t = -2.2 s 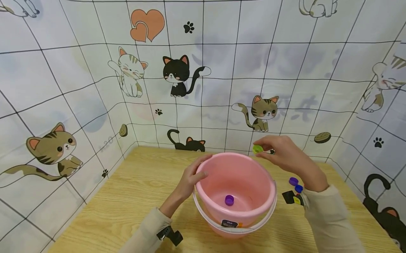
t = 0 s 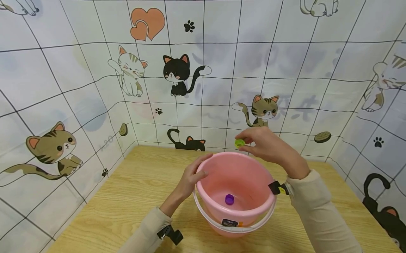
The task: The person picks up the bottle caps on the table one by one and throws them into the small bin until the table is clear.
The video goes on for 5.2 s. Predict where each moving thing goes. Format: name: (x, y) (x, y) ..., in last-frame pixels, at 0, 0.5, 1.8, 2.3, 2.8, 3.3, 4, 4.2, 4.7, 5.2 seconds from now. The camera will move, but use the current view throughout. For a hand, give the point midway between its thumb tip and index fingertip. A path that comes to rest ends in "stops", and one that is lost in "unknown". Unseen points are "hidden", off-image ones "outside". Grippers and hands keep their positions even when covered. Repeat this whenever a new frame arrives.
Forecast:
lime green bottle cap: (240, 143) (238, 143) (239, 143) (232, 202) hidden hidden hidden hidden hidden hidden
right hand: (241, 145) (239, 145) (240, 145) (241, 145) (242, 146) (251, 147) (276, 156) (283, 159) (296, 170) (302, 175)

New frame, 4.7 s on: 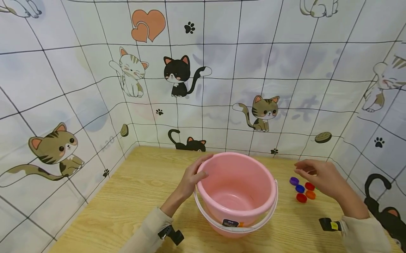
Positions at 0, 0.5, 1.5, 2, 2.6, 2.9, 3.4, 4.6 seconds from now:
right hand: (297, 170) (302, 176) (309, 183) (312, 188) (312, 191) (311, 192) stops

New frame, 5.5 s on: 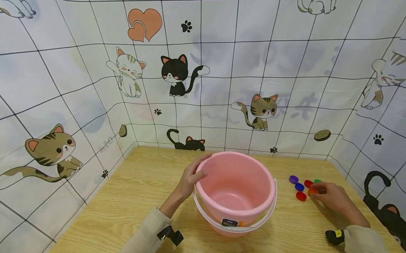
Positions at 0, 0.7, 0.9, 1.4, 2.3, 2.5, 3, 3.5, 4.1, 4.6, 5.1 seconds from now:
orange bottle cap: (313, 191) (315, 189) (314, 188) (313, 185) (312, 181) (311, 179) (311, 178) (311, 177) (309, 175) stops
right hand: (312, 192) (314, 190) (314, 189) (315, 186) (313, 181) (313, 180) (312, 179) (312, 178) (311, 177) (310, 176) (309, 175)

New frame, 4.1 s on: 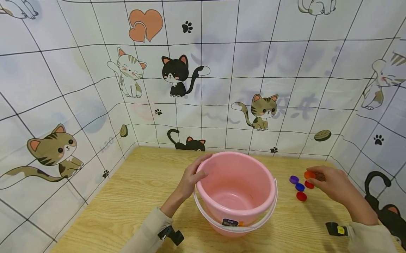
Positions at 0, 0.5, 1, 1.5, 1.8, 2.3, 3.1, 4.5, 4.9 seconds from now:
orange bottle cap: (310, 175) (309, 173) (308, 173) (306, 172) (304, 172) (301, 172) (292, 165) (271, 153) (267, 151)
right hand: (312, 177) (310, 176) (309, 175) (306, 174) (304, 175) (301, 175) (291, 168) (271, 155) (267, 153)

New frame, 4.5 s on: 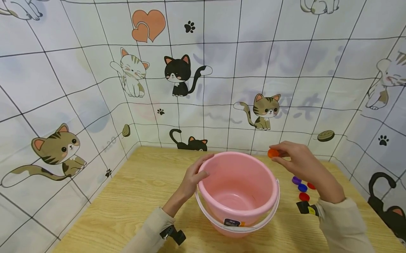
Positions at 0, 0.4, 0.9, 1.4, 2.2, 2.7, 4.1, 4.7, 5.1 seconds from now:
orange bottle cap: (273, 153) (270, 151) (264, 147) (256, 143) (248, 140) (245, 140) stops
right hand: (273, 155) (269, 153) (265, 149) (257, 145) (249, 142) (246, 142) stops

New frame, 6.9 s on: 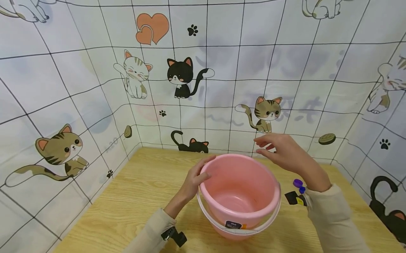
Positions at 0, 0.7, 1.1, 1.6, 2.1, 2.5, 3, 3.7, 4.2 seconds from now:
right hand: (258, 147) (280, 161) (290, 171) (296, 179) (300, 184) (302, 186) (306, 188) (307, 197) (307, 199)

